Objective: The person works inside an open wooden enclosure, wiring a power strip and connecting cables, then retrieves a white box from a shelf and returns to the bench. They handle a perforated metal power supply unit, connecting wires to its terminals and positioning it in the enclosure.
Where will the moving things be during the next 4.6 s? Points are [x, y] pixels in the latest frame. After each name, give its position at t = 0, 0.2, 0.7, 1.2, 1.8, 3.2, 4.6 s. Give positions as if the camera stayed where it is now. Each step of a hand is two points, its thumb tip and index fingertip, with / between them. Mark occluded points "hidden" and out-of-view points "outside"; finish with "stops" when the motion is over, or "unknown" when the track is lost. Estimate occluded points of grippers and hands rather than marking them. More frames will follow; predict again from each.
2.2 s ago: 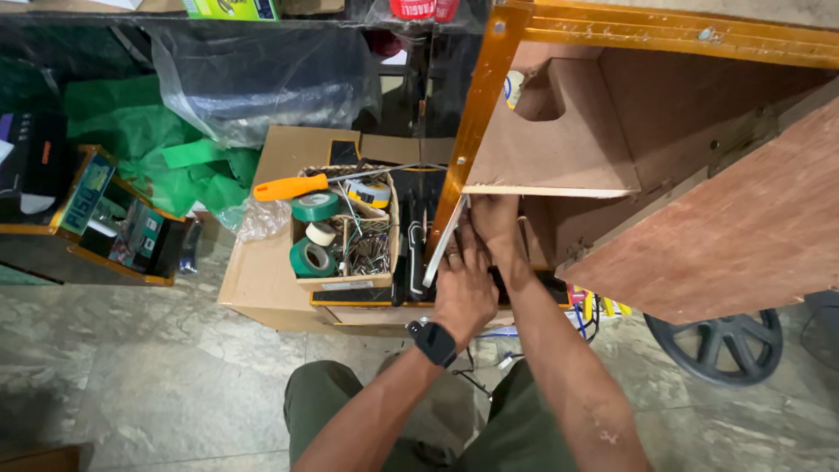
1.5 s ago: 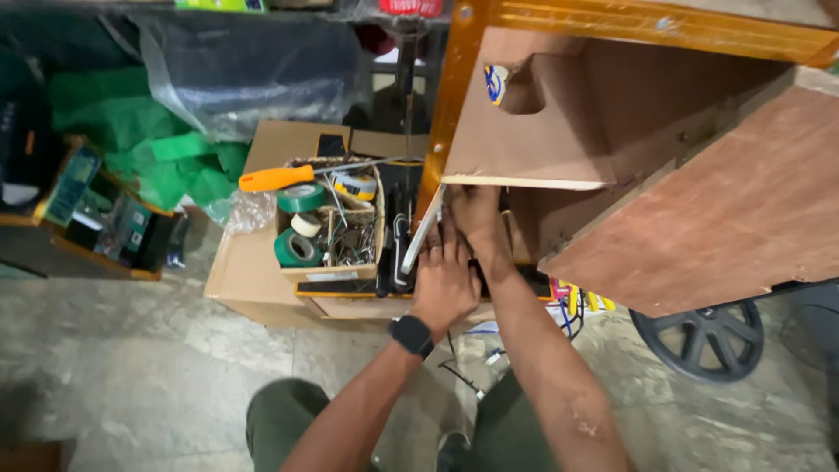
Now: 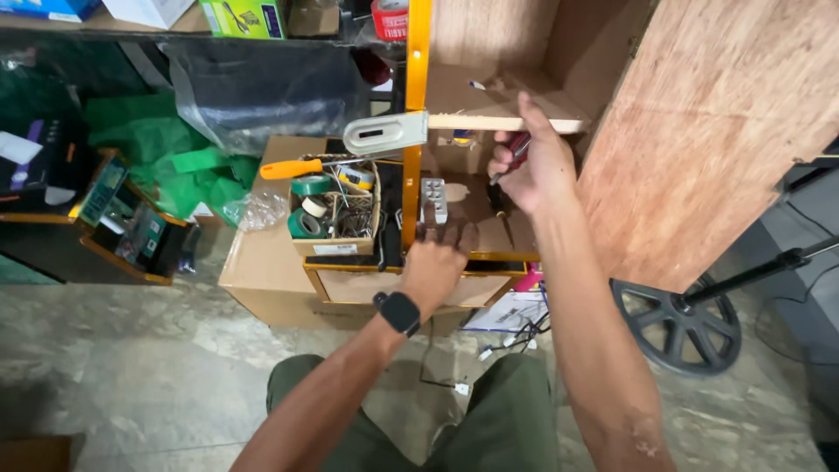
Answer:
small red-handled screwdriver: [515, 152] [514, 159] [456, 160] [449, 166] [446, 164] [439, 167] [433, 175]
left hand: [458, 252]/[467, 222] [451, 258]/[463, 231] [452, 268]/[466, 241] [460, 269]/[469, 245] [455, 276]/[455, 279] stops
right hand: [527, 100]/[520, 114] [524, 110]/[517, 125] [452, 174]/[458, 145] [445, 176]/[447, 160] [441, 177]/[445, 154] [438, 178]/[441, 153] [431, 186]/[437, 171]

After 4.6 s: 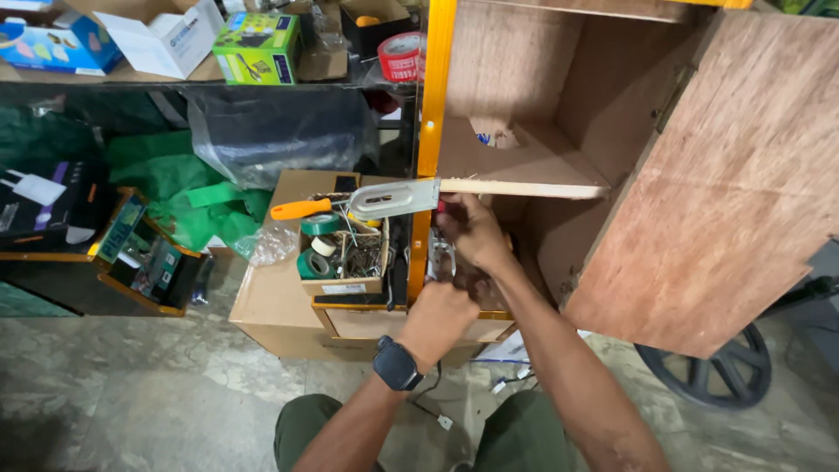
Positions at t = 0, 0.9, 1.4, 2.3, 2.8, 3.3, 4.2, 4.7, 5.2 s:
small red-handled screwdriver: [440, 208] [446, 210] [443, 219] [449, 212] [451, 216] [452, 212] [449, 224] [481, 224] [490, 244]
left hand: [464, 313]/[460, 316] [471, 314]/[468, 317] [462, 319]/[460, 323] [467, 318]/[464, 324] [471, 320]/[469, 326] [461, 312]/[456, 319] [465, 318]/[464, 322] [463, 299]/[461, 302] [472, 296]/[473, 298]
right hand: [438, 219]/[444, 205] [442, 215]/[452, 207] [436, 228]/[451, 217] [442, 221]/[445, 204] [448, 228]/[454, 220] [435, 217]/[447, 210] [445, 225]/[451, 211] [470, 226]/[484, 212] [484, 272]/[504, 243]

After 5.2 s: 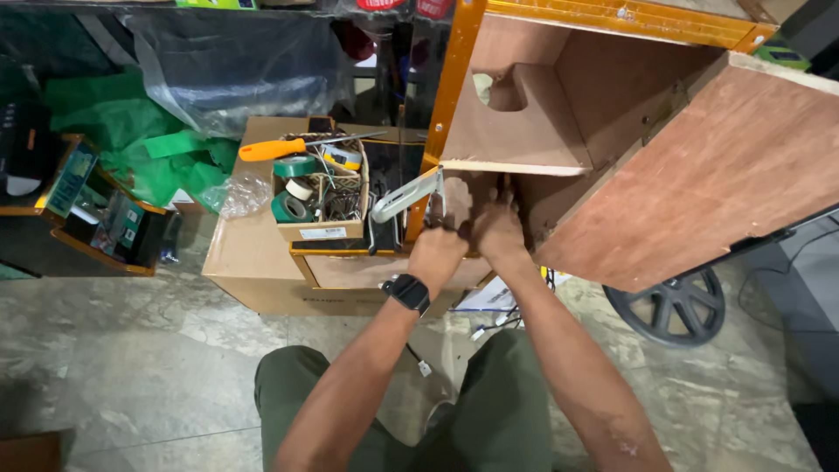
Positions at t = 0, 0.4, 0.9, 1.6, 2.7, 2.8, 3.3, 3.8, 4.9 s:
small red-handled screwdriver: [472, 190] [479, 206] [487, 224] [453, 253] [391, 192] [385, 195] [392, 191] hidden hidden
black and orange screwdriver: hidden hidden [470, 200] [419, 228] [378, 153] [368, 152] [378, 158] [392, 148] [381, 150]
left hand: [453, 246]/[453, 247] [447, 241]/[447, 244] [462, 247]/[467, 207] [414, 238]/[423, 234] [330, 190]/[341, 178] [331, 200]/[345, 191] [320, 202]/[342, 183] [319, 192]/[335, 170] [323, 195]/[337, 184]
right hand: [465, 222]/[485, 192] [467, 221]/[487, 192] [480, 225]/[484, 219] [438, 260]/[443, 253] [377, 192]/[412, 140] [372, 196]/[398, 142] [378, 190]/[385, 173] [389, 165]/[400, 160] [376, 167]/[385, 165]

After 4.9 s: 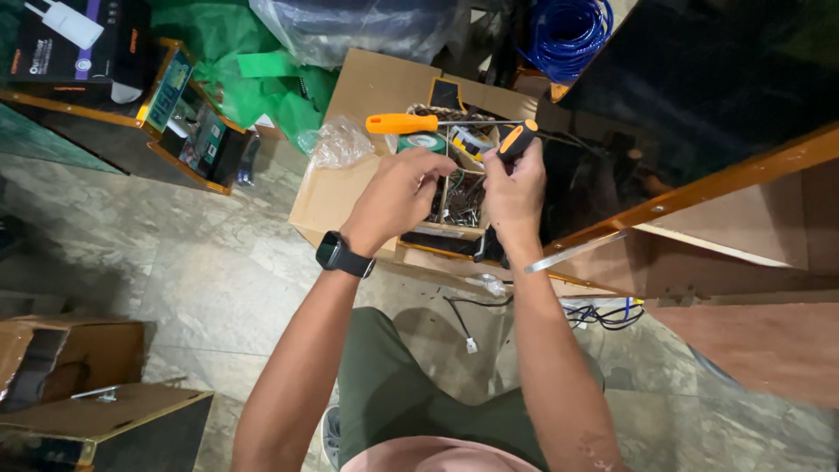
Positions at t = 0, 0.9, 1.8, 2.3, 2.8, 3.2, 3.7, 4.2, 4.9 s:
small red-handled screwdriver: hidden hidden hidden hidden hidden hidden [491, 271] [602, 230] hidden
black and orange screwdriver: [513, 144] [492, 152] [518, 126] [513, 132] [481, 171] stops
left hand: [432, 177]/[450, 169] [433, 180]/[452, 170] [447, 199]/[461, 164] [438, 175]/[446, 147] [430, 171]/[429, 143] [448, 168]/[450, 156] [466, 244]/[465, 233] [553, 278]/[578, 248] [567, 248]/[560, 238]
right hand: [489, 150]/[501, 149] [472, 157]/[485, 156] [487, 135]/[498, 130] [490, 131]/[502, 123] [468, 178]/[475, 156] [478, 188]/[517, 149] [480, 260]/[484, 250] [592, 219]/[590, 212] [580, 183]/[581, 173]

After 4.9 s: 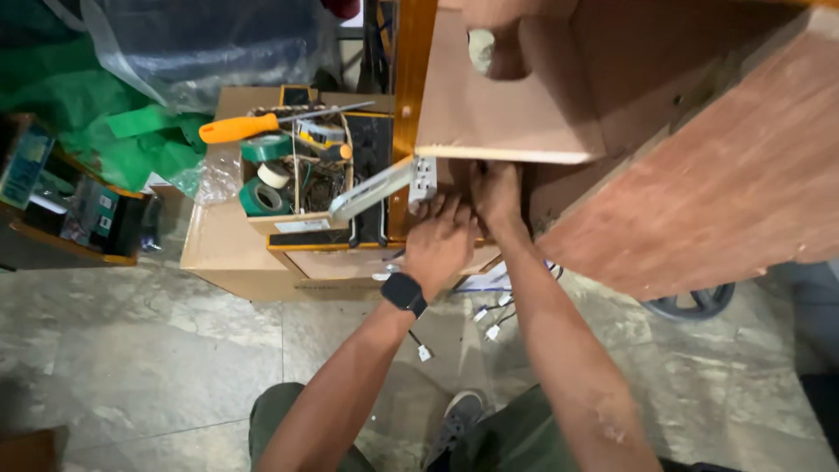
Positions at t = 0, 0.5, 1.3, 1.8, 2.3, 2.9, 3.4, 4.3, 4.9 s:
left hand: [472, 223]/[464, 215] [455, 156]/[451, 139] [460, 178]/[457, 154] [463, 175]/[461, 146] [459, 180]/[455, 151] [463, 213]/[456, 196] [463, 212]/[456, 196] [460, 212]/[454, 190] [457, 211]/[451, 185]
right hand: [474, 162]/[474, 153] [473, 154]/[468, 140] [491, 152]/[502, 138] [490, 150]/[501, 135] [474, 155]/[479, 141] [473, 150]/[475, 143] [474, 144]/[470, 141] [467, 145]/[469, 139] [461, 148]/[465, 140]

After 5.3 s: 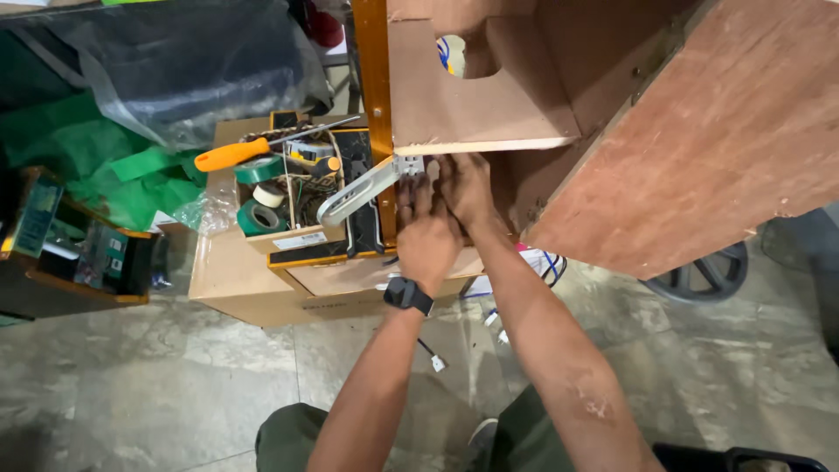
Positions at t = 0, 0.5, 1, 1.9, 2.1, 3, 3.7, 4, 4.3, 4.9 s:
right hand: [440, 155]/[438, 142] [439, 151]/[440, 142] [444, 150]/[444, 142] [448, 151]/[447, 143] [444, 153]/[446, 153] stops

